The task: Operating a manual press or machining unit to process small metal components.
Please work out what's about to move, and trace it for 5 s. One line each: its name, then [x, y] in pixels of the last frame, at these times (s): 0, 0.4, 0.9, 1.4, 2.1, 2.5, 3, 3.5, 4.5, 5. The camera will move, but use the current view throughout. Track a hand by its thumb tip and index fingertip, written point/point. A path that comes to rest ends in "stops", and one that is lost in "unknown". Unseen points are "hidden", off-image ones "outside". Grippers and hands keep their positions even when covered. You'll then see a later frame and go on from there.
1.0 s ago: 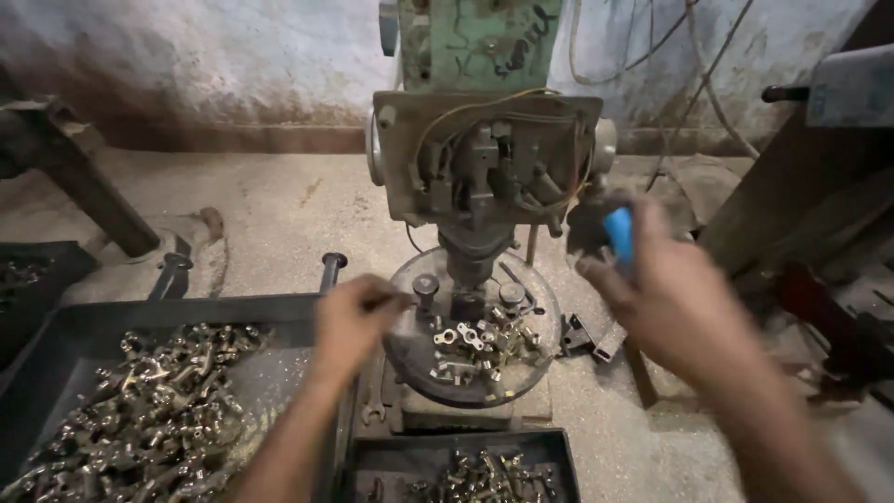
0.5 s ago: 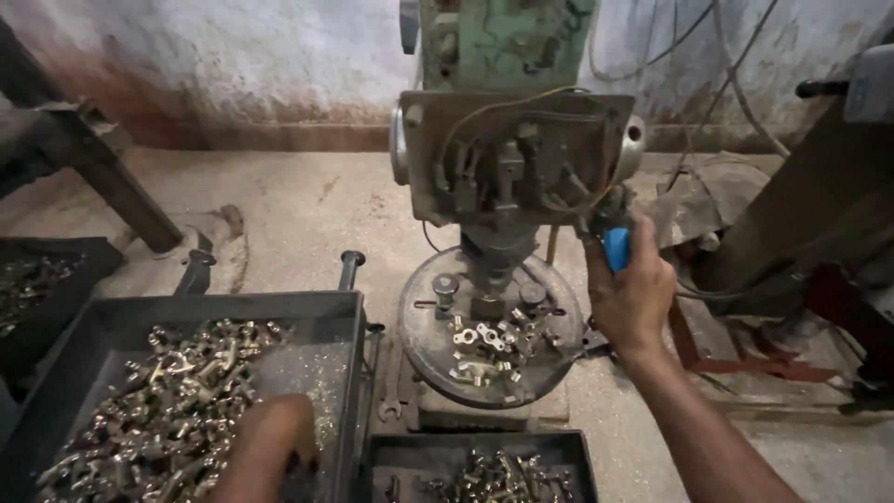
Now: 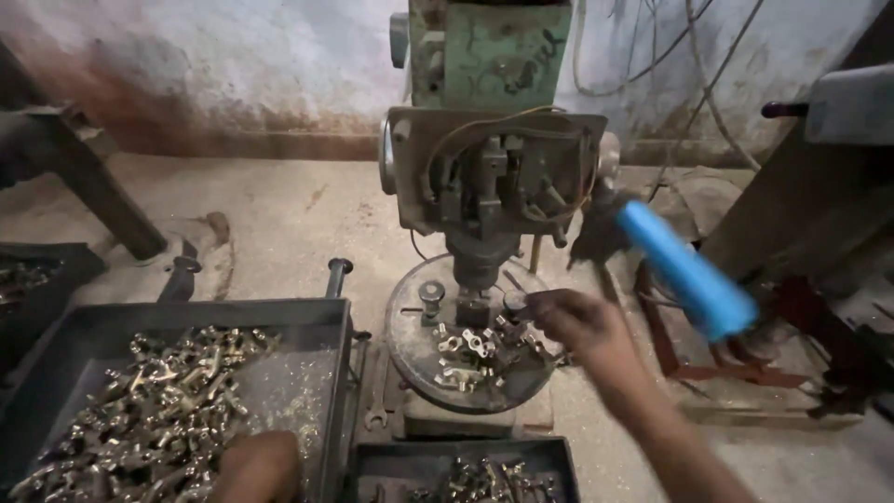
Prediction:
blue press lever handle: [684, 270] [684, 270] [684, 270] [684, 270] [628, 257] [588, 260] [691, 261] stops
small brass component: [474, 298] [481, 302] [512, 326] hidden hidden hidden hidden hidden hidden hidden
small brass component: hidden [301, 353] [416, 322] [468, 301] stops
left hand: [292, 475]/[283, 461] [290, 354]/[291, 344] [409, 329]/[406, 310] [462, 314]/[448, 306] [445, 316]/[435, 310] [256, 474]/[254, 456] [240, 452]/[241, 454] [408, 335]/[420, 325] [434, 369]/[440, 332] [437, 367]/[433, 358]
right hand: [552, 303]/[537, 298] [487, 318]/[495, 312] [487, 338]/[494, 333] [618, 281]/[617, 280] [602, 261]/[636, 223] [572, 255]/[599, 240] [581, 300]/[570, 291] [488, 369]/[501, 308] [517, 386]/[507, 362] [529, 353]/[522, 340]

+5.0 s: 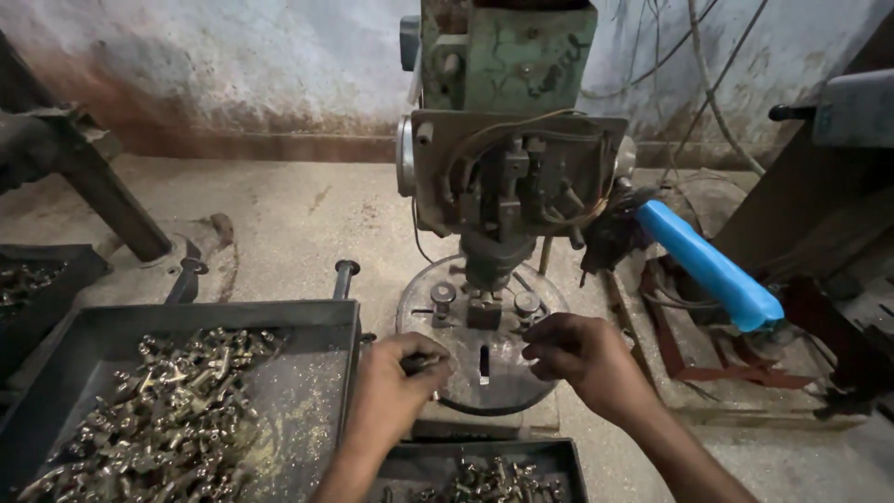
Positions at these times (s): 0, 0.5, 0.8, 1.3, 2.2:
small brass component: [426, 363] [428, 363] [456, 375] [444, 363] hidden
left hand: [446, 367]/[442, 358] [473, 370]/[453, 321] [508, 394]/[465, 298] [478, 381]/[477, 348] [437, 308]/[425, 301]
right hand: [537, 353]/[530, 340] [499, 364]/[503, 294] [505, 365]/[505, 307] [521, 370]/[527, 350] [561, 446]/[582, 381]

